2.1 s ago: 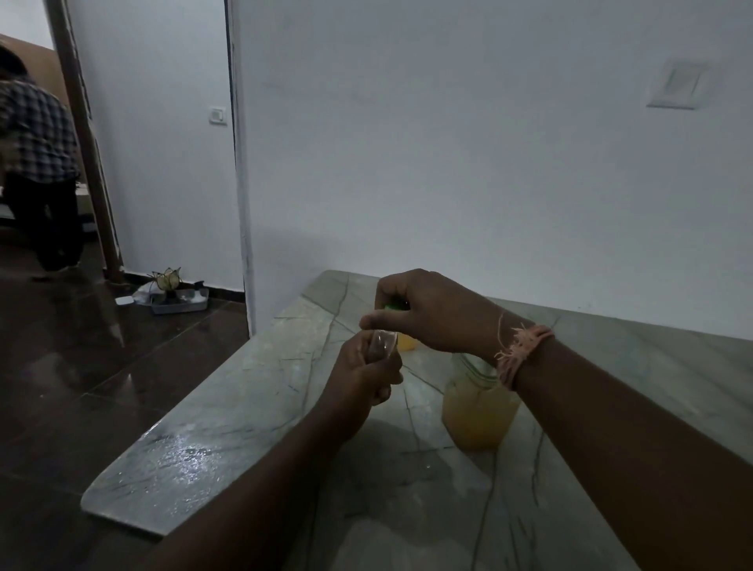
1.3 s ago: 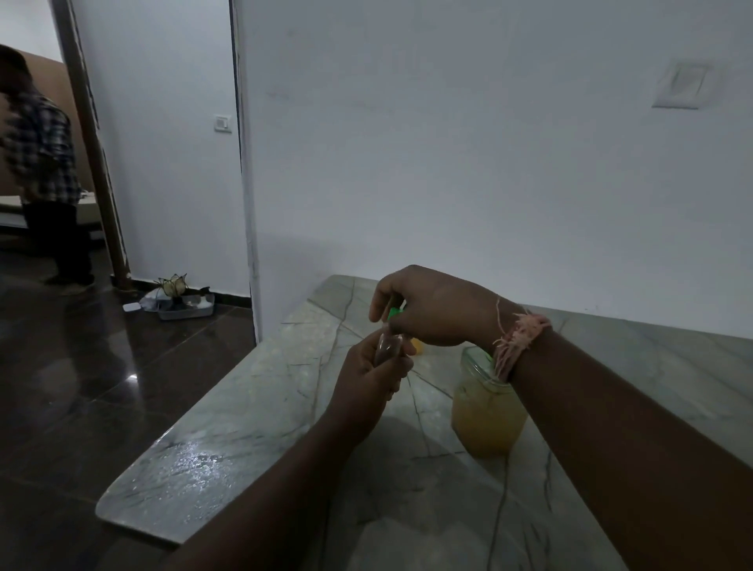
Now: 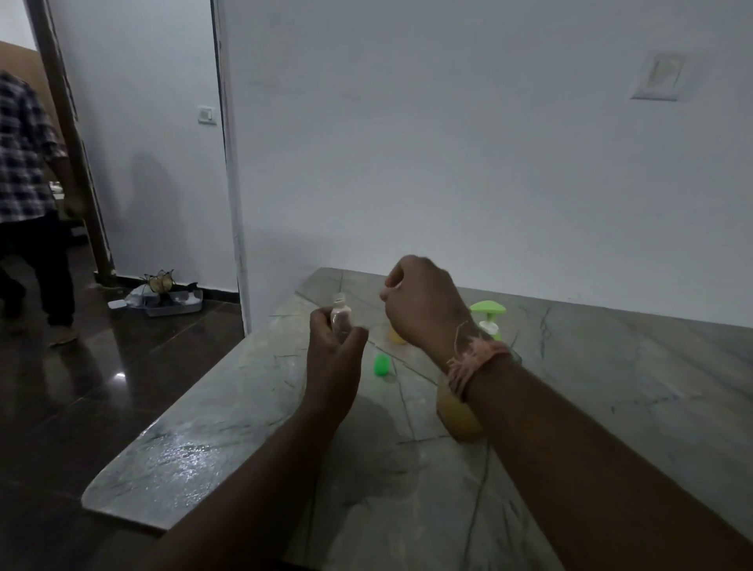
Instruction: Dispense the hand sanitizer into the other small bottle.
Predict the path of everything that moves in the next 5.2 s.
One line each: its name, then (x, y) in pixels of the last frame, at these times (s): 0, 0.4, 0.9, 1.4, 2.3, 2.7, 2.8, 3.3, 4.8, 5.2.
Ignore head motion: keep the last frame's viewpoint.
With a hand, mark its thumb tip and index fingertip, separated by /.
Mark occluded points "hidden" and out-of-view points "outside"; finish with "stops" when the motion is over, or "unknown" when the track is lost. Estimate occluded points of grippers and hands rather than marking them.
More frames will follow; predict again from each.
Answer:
small clear plastic bottle: (341, 320) (412, 347) (425, 334) (437, 335) (431, 340) (431, 333) (431, 335) (435, 340) stops
left hand: (367, 326)/(352, 314) (439, 356)/(430, 328) (434, 348)/(427, 332) (441, 351)/(440, 330) (436, 344)/(435, 340) (414, 326)/(443, 324) (416, 331)/(444, 328) (411, 331)/(447, 337) (414, 334)/(444, 343) (414, 337)/(447, 345)
right hand: (391, 287)/(390, 285) (474, 250)/(470, 278) (485, 288)/(474, 305) (480, 288)/(480, 311) (475, 296)/(470, 296) (472, 291)/(466, 305) (474, 300)/(469, 314) (475, 305)/(472, 309) (477, 295)/(474, 303) (479, 299)/(476, 317)

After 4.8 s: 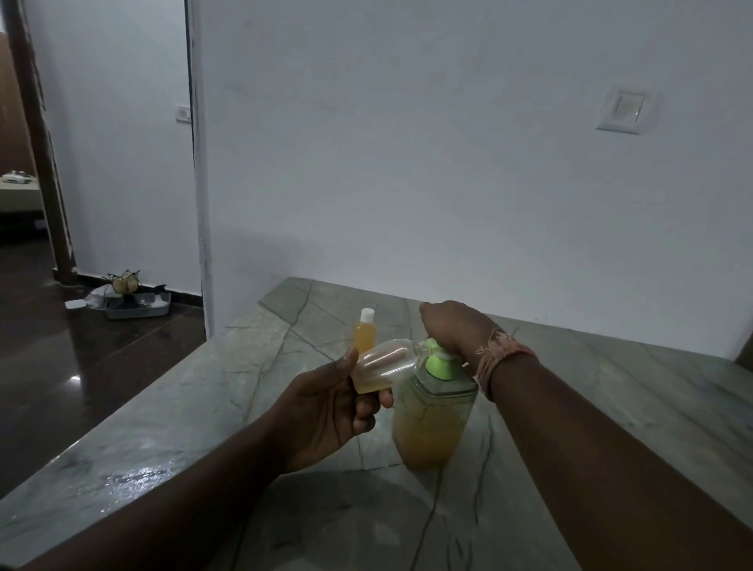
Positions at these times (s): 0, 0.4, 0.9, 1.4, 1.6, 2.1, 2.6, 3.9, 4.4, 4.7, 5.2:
right hand: (436, 315)/(434, 323) (437, 320)/(434, 338) (439, 317)/(440, 331) (433, 314)/(431, 322) (436, 316)/(432, 331) (430, 309)/(433, 329) (433, 305)/(432, 310) (429, 300)/(408, 314) (423, 296)/(431, 321) (434, 305)/(431, 315) (432, 309)/(432, 328)

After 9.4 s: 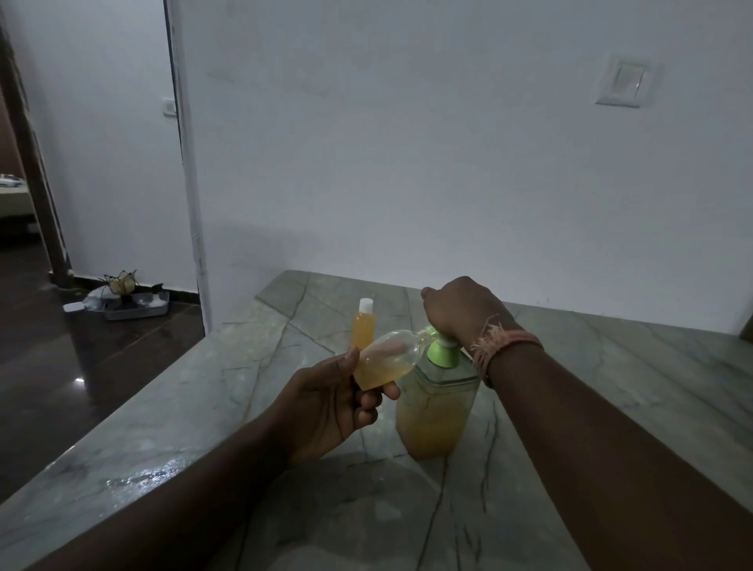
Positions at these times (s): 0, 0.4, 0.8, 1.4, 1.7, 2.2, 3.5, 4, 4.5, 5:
right hand: (428, 292)/(439, 314) (430, 286)/(444, 308) (429, 280)/(445, 303) stops

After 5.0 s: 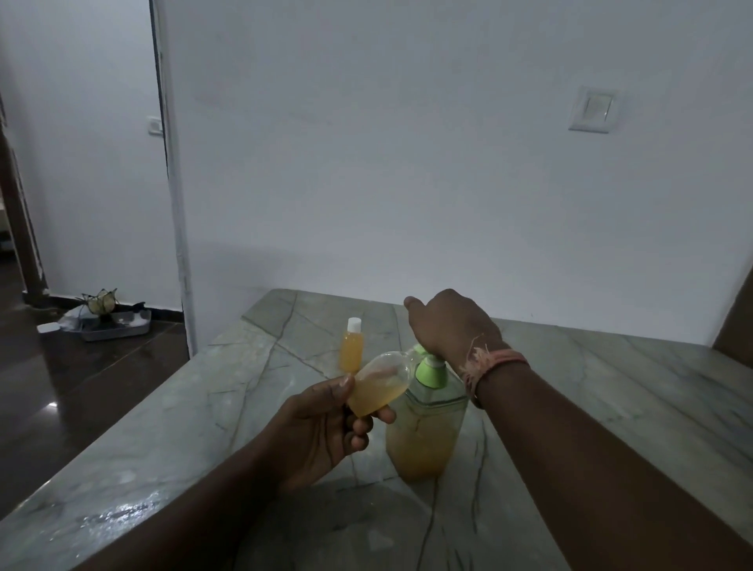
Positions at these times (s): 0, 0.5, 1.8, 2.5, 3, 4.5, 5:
left hand: (358, 384)/(390, 382) (357, 383)/(385, 381) (360, 388)/(388, 384) (358, 385)/(384, 382) (373, 384)/(389, 366) (379, 390)/(385, 400) (382, 388)/(389, 398)
right hand: (412, 300)/(431, 324) (413, 300)/(430, 324) (401, 298)/(427, 322) (411, 308)/(427, 329) (413, 308)/(421, 329) (407, 314)/(422, 331) (407, 311)/(424, 327)

